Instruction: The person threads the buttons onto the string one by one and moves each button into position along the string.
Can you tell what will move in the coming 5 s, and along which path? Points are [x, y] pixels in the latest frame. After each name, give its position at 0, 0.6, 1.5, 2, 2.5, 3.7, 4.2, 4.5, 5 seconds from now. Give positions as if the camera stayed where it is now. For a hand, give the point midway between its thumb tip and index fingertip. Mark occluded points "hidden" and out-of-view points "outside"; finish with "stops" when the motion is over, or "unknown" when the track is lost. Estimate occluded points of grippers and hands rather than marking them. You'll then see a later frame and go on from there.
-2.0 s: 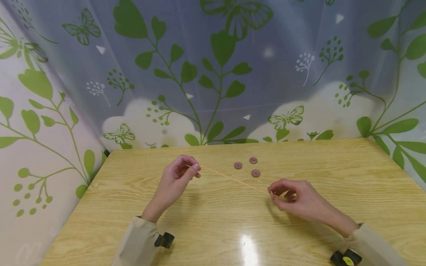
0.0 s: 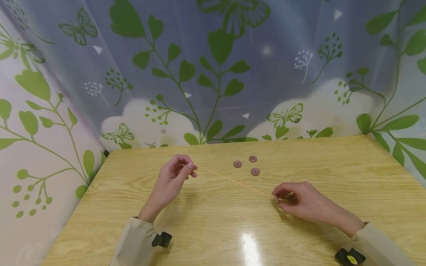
yellow string: [240, 183] [239, 183] [238, 197] [242, 200] [243, 200] [240, 202] [238, 203] [238, 204] [234, 205]
left hand: [194, 164] [193, 163] [204, 171] [212, 172] [215, 173] [218, 173] [221, 178] stops
right hand: [273, 198] [275, 198] [271, 200] [271, 194] [264, 187] [237, 185] [230, 185] [227, 185] [226, 188]

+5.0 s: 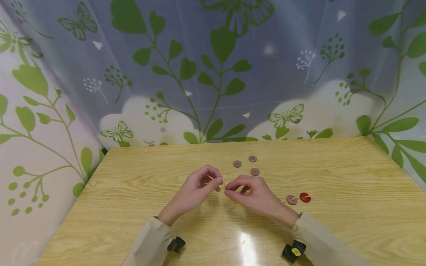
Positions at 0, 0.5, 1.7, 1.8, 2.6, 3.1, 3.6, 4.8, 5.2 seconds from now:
yellow string: [234, 205] [238, 204] [246, 201] [246, 201] [256, 202] [264, 207] [269, 206] [279, 201] [279, 200]
left hand: [221, 177] [220, 178] [231, 180] [232, 180] [238, 182] [239, 181] [245, 173] [255, 168] [255, 170]
right hand: [226, 188] [230, 187] [238, 182] [238, 182] [244, 181] [254, 179] [268, 175] [285, 169] [287, 169]

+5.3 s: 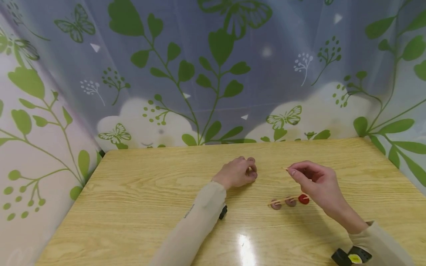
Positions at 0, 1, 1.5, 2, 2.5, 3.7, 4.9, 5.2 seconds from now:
brown button: [254, 174] [249, 174] [245, 174] [243, 174] [243, 173] [245, 175] [249, 180] [250, 181]
left hand: [253, 173] [250, 174] [245, 172] [243, 173] [244, 173] [245, 174] [248, 179] [248, 179]
right hand: [286, 170] [286, 170] [286, 170] [283, 170] [280, 171] [269, 173] [258, 181] [256, 182]

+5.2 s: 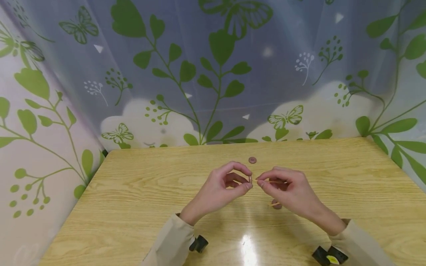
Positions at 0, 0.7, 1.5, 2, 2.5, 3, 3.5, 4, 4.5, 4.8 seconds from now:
yellow string: [276, 205] [273, 205] [272, 205] [272, 206] [271, 207] [270, 207] [268, 207] [268, 207] [267, 202] [265, 192]
left hand: [249, 179] [251, 178] [250, 180] [250, 181] [249, 181] [250, 182] [245, 181] [242, 180] [238, 176] [234, 174]

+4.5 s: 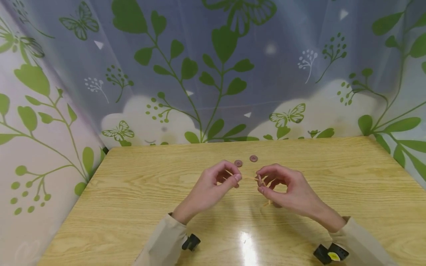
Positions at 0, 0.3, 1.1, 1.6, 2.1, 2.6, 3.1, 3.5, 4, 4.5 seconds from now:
yellow string: [268, 201] [267, 191] [254, 179] [252, 179] [251, 181] [251, 184] [251, 186] stops
brown button: [260, 180] [259, 181] [259, 183] [260, 186] [261, 188] [262, 191] [263, 195] [264, 196] [264, 198] [266, 200]
left hand: [239, 175] [236, 172] [226, 166] [220, 162] [217, 161] [216, 161] [214, 160] [213, 159] stops
right hand: [257, 179] [256, 180] [256, 183] [257, 185] [258, 188] [258, 191] [259, 194] [261, 195] [263, 197] [264, 199]

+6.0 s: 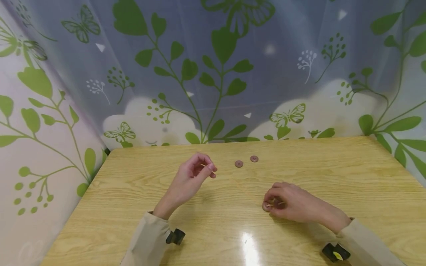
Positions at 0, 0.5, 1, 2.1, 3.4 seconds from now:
yellow string: [248, 196] [245, 203] [242, 203] [239, 205] [247, 201]
left hand: [213, 165] [220, 172] [221, 173] [222, 177] [231, 179]
right hand: [264, 205] [261, 199] [249, 188] [227, 183] [238, 181]

